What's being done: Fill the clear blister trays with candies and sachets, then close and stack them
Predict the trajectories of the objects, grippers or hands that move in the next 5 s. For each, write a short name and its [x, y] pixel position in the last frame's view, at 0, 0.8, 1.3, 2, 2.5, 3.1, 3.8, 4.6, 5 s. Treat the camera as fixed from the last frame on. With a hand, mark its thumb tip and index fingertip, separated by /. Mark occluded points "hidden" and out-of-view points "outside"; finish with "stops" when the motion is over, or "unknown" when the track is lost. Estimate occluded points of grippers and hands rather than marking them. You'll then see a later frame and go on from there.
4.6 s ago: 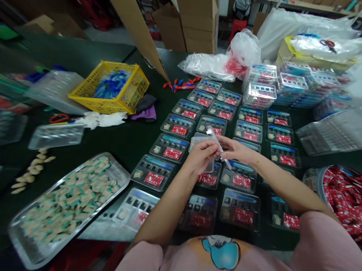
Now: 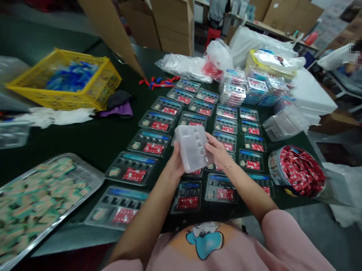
stack of clear plastic lids: [192, 148] [216, 186] [220, 189] [213, 176] [215, 173] [219, 163] [225, 176] [228, 184] [224, 184]
clear plastic lid: hidden hidden [236, 181] [251, 126] [252, 126] [253, 129] stops
right hand: [203, 145]/[202, 133] [214, 189]/[215, 159] [237, 187]/[230, 168] [260, 128]/[256, 122] [247, 130]/[248, 123] [235, 140]/[236, 128] [228, 180]/[220, 160] [232, 191]/[222, 168] [237, 180]/[229, 169]

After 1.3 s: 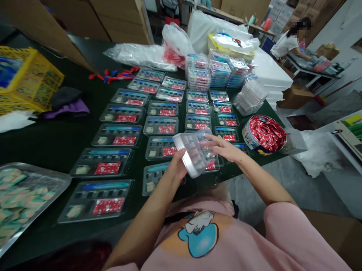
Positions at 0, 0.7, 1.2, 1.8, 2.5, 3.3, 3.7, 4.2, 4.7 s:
stack of clear plastic lids: [191, 154] [186, 144] [188, 142] [189, 133] [197, 145] [201, 151] [196, 151] [180, 146] [163, 144]
clear plastic lid: [205, 145] [220, 105] [222, 106] stops
clear plastic lid: hidden hidden hidden hidden hidden hidden [205, 146] [202, 140] [196, 140]
left hand: [185, 149]/[194, 145] [177, 143]/[187, 141] [177, 142]/[189, 139] [186, 130]/[189, 128] [198, 141]/[190, 130] [204, 147]/[192, 134] [197, 146]/[194, 136] [176, 140]/[179, 135] [155, 146]/[145, 137]
right hand: [207, 151]/[200, 138] [228, 105]/[224, 102] [218, 110]/[218, 105] [205, 118]/[206, 108] [199, 147]/[193, 136] [203, 154]/[195, 141] [208, 146]/[201, 140] [212, 140]/[209, 134] [206, 140]/[203, 135]

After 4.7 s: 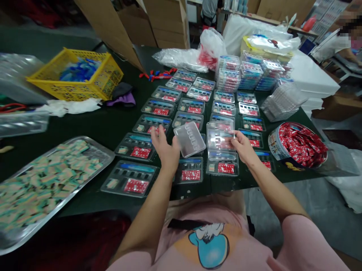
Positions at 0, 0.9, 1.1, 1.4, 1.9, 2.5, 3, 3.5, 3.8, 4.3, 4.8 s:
clear plastic lid: [221, 138] [210, 156] [210, 156] [212, 155] [227, 132] [252, 121] stops
clear plastic lid: hidden hidden hidden hidden [219, 149] [216, 130] [214, 130] [222, 143] [233, 143] [248, 137] [249, 138]
left hand: [181, 137]/[173, 128] [214, 149]/[212, 150] [214, 149]/[211, 152] [215, 149]/[211, 153] [212, 144]/[209, 147] [205, 129]/[202, 131] [204, 130]/[201, 132] [222, 147]/[218, 150] [223, 156]/[222, 159] [212, 152]/[210, 153] [207, 148]/[204, 149]
right hand: [230, 140]/[227, 134] [214, 156]/[208, 142] [213, 156]/[208, 142] [213, 154]/[207, 146] [240, 134]/[237, 130] [254, 123]/[252, 123] [246, 127]/[248, 123] [221, 160]/[221, 134] [243, 148]/[233, 137] [251, 143]/[247, 136] [248, 144]/[248, 137]

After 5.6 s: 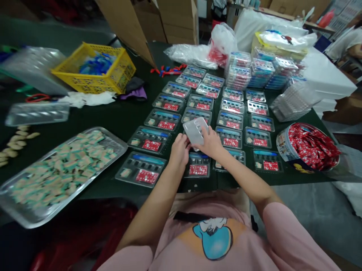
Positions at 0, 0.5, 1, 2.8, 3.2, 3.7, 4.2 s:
stack of clear plastic lids: [196, 131] [198, 132] [216, 142] [227, 150] [129, 135] [135, 126] [145, 112]
clear plastic lid: hidden hidden [221, 140] [266, 159] [266, 162] [265, 159] [266, 158]
left hand: [188, 134]/[184, 136] [198, 131]/[197, 125] [214, 140]/[215, 130] [215, 140]/[227, 139] [96, 132]/[114, 129] unknown
right hand: [193, 147]/[202, 126] [202, 144]/[208, 125] [224, 150]/[220, 135] [266, 170]/[265, 158] [265, 169]/[269, 158] [271, 172]/[274, 162] [282, 163]/[284, 157]

